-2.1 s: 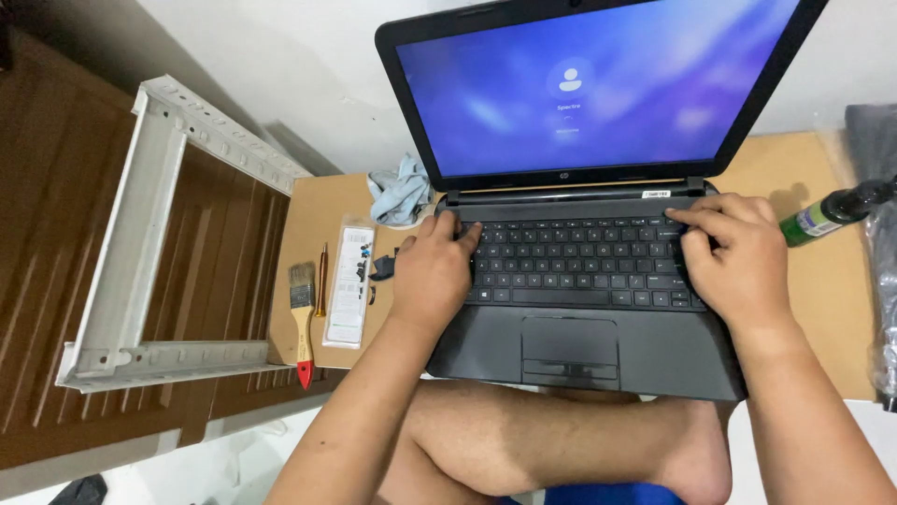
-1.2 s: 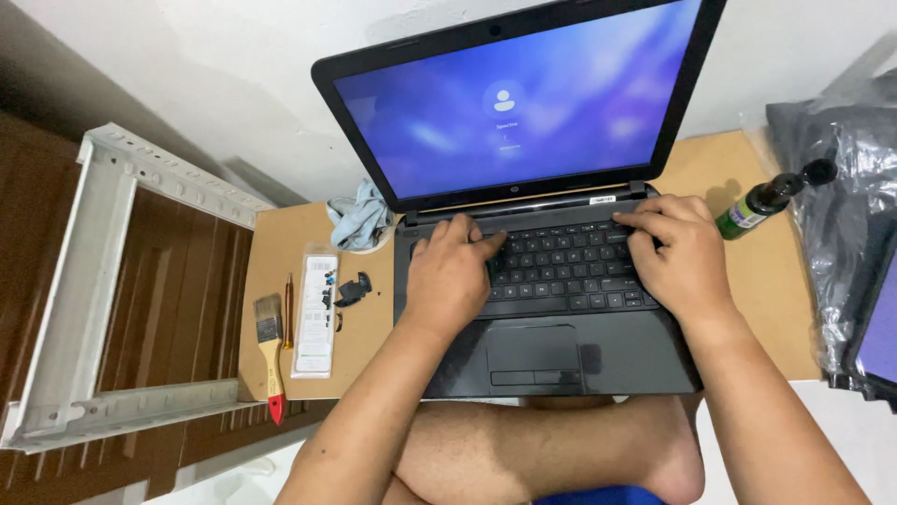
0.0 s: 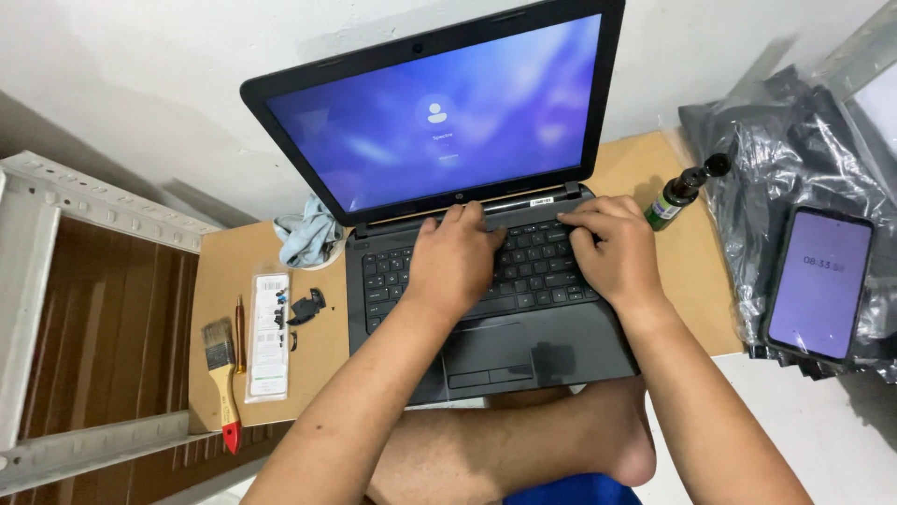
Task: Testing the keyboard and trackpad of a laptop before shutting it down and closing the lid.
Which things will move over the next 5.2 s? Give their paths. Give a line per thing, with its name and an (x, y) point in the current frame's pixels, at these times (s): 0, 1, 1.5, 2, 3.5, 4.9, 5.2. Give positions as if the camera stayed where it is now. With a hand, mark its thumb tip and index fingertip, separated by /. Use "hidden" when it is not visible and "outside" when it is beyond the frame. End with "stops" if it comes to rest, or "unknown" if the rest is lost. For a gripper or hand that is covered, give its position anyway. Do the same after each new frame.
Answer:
left hand: (485, 247)/(501, 238) (512, 240)/(537, 233) (523, 237)/(546, 231) (535, 238)/(564, 229) (552, 255)/(577, 247) (563, 270)/(582, 269) (569, 267)/(584, 270)
right hand: (583, 225)/(560, 216) (598, 221)/(577, 218) (609, 232)/(585, 213) (601, 250)/(584, 234) (608, 247)/(597, 233) stops

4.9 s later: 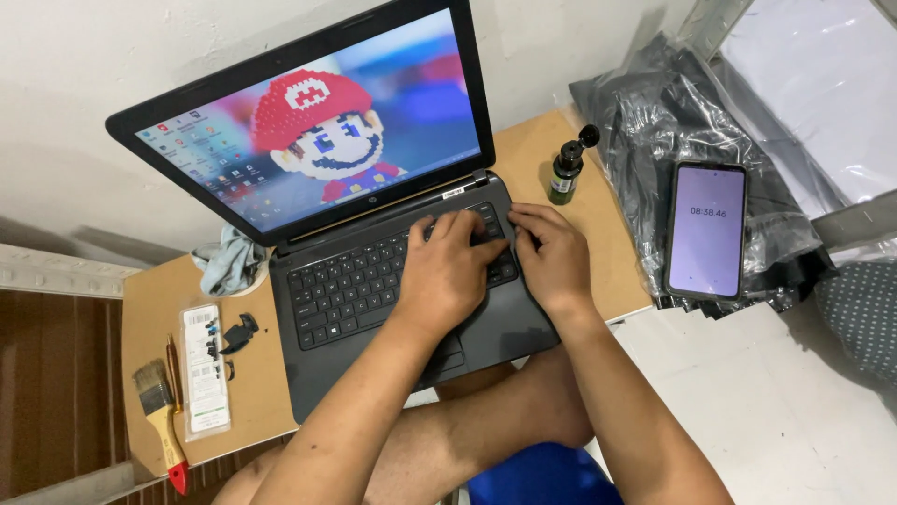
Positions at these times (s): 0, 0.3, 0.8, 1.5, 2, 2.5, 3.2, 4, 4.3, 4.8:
left hand: (479, 256)/(498, 252) (482, 252)/(499, 252) (490, 262)/(504, 258) (501, 302)/(509, 265) (330, 408)/(298, 369) (414, 402)/(375, 368) (446, 401)/(406, 352) (425, 394)/(393, 351) (391, 365)/(353, 332) (393, 356)/(364, 324)
right hand: (520, 225)/(508, 212) (520, 225)/(508, 213) (522, 224)/(509, 212) (520, 228)/(506, 215) (491, 287)/(488, 252) (479, 318)/(479, 289) (471, 329)/(480, 283) stops

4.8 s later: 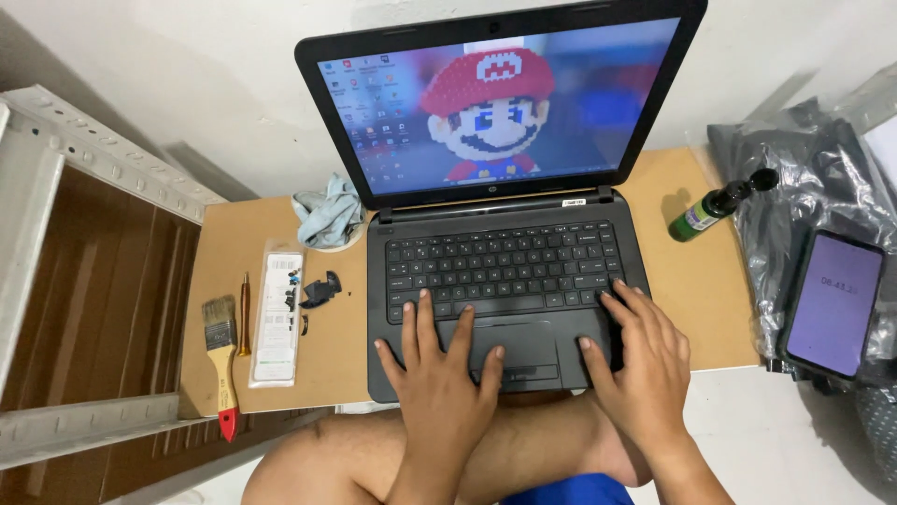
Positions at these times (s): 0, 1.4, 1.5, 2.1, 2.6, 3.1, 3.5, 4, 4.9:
left hand: (498, 350)/(471, 310) (562, 411)/(543, 350) (548, 391)/(523, 340) (554, 426)/(552, 372) (508, 427)/(495, 378) (501, 421)/(492, 379) (535, 408)/(511, 352) (472, 374)/(442, 332) (390, 341)/(386, 294)

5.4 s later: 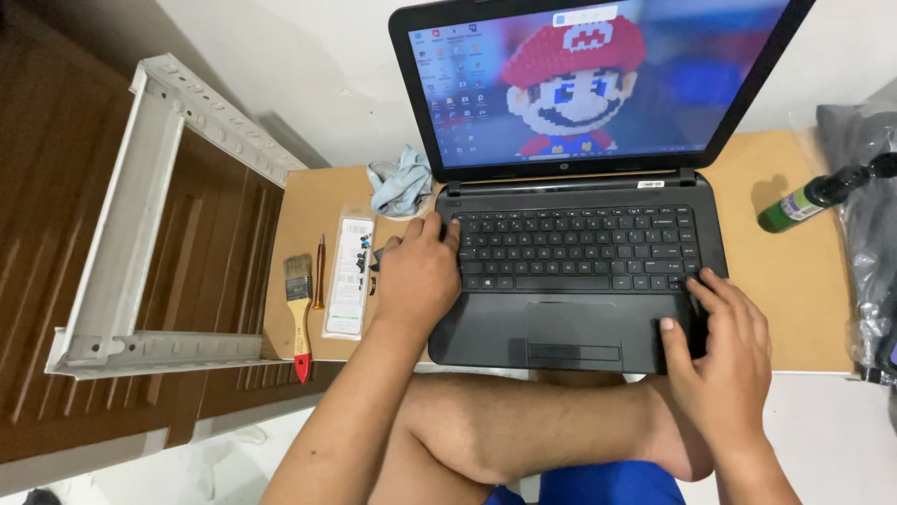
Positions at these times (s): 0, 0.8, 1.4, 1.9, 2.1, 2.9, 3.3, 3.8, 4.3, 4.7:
black HP laptop: (566, 182) (566, 182) (566, 182) (566, 182) (566, 182) (568, 186) (567, 185) (570, 184) (571, 181) (589, 164)
left hand: (441, 257)/(454, 223) (450, 257)/(440, 219) (460, 269)/(441, 226) (555, 377)/(566, 327) (550, 375)/(545, 338) (426, 354)/(418, 355) (467, 362)/(434, 319) (490, 358)/(469, 336) (471, 348)/(468, 333) (477, 337)/(483, 337)
right hand: (672, 324)/(693, 284) (623, 262)/(616, 232) (527, 241)/(517, 214) (689, 295)/(711, 262) (725, 293)/(742, 258) (749, 324)/(764, 299) (730, 351)/(736, 338) (753, 344)/(757, 333) (749, 341)/(755, 329) (782, 342)/(759, 360)

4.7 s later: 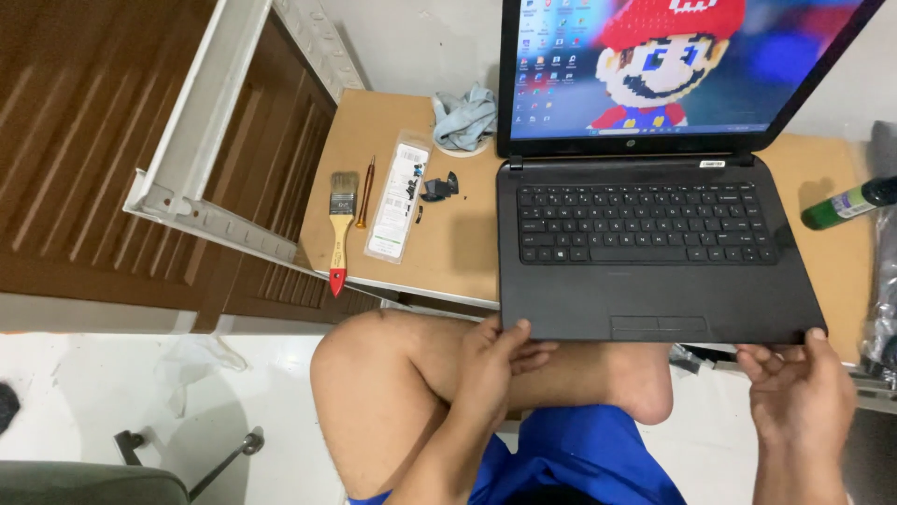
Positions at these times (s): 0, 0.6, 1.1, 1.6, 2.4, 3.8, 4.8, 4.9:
black HP laptop: (632, 160) (626, 183) (619, 184) (630, 181) (630, 185) (646, 222) (622, 217) (618, 216)
left hand: (528, 321)/(531, 322) (514, 316)/(524, 336) (519, 314)/(527, 327) (531, 286)/(543, 279) (520, 260)/(534, 272) (560, 318)/(567, 318) (526, 302)/(536, 303) (522, 301)/(534, 295)
right hand: (813, 333)/(792, 351) (560, 355)/(554, 359) (563, 357)/(560, 355) (579, 356)/(575, 351) (577, 367)/(569, 366) (706, 424)/(689, 408) (643, 417)/(628, 428) (635, 413)/(617, 415)

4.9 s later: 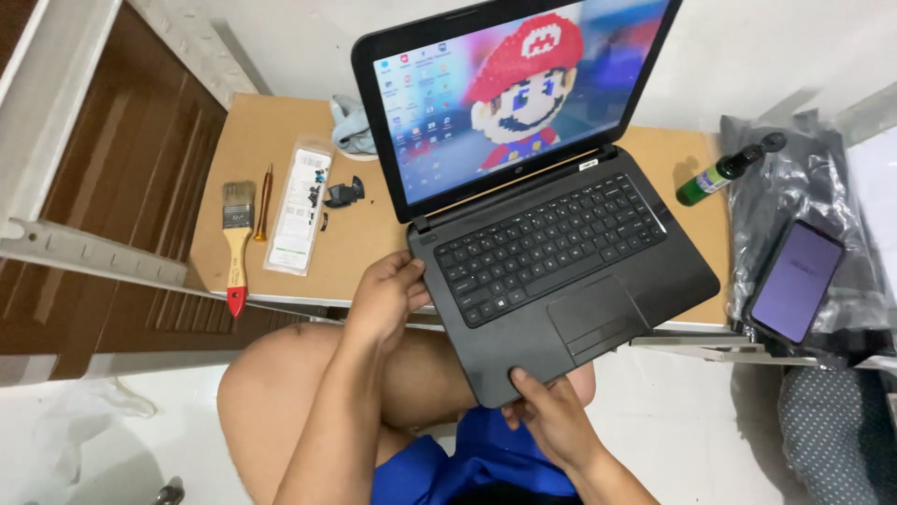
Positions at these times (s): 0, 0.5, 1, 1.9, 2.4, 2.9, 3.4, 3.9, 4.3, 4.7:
black HP laptop: (523, 185) (518, 171) (511, 144) (519, 141) stops
left hand: (421, 261)/(434, 257) (409, 237)/(413, 271) (385, 230)/(385, 210) (427, 261)/(387, 221) (431, 257)/(389, 217) (427, 252)/(389, 208) (431, 259)/(393, 215) (470, 278)/(441, 230) (511, 305)/(488, 264) (510, 314)/(502, 281)
right hand: (517, 370)/(504, 372) (479, 345)/(467, 352) (414, 292)/(399, 307) (601, 278)/(610, 249) (583, 275)/(599, 242) (578, 274)/(596, 238) (577, 277)/(596, 239) stops

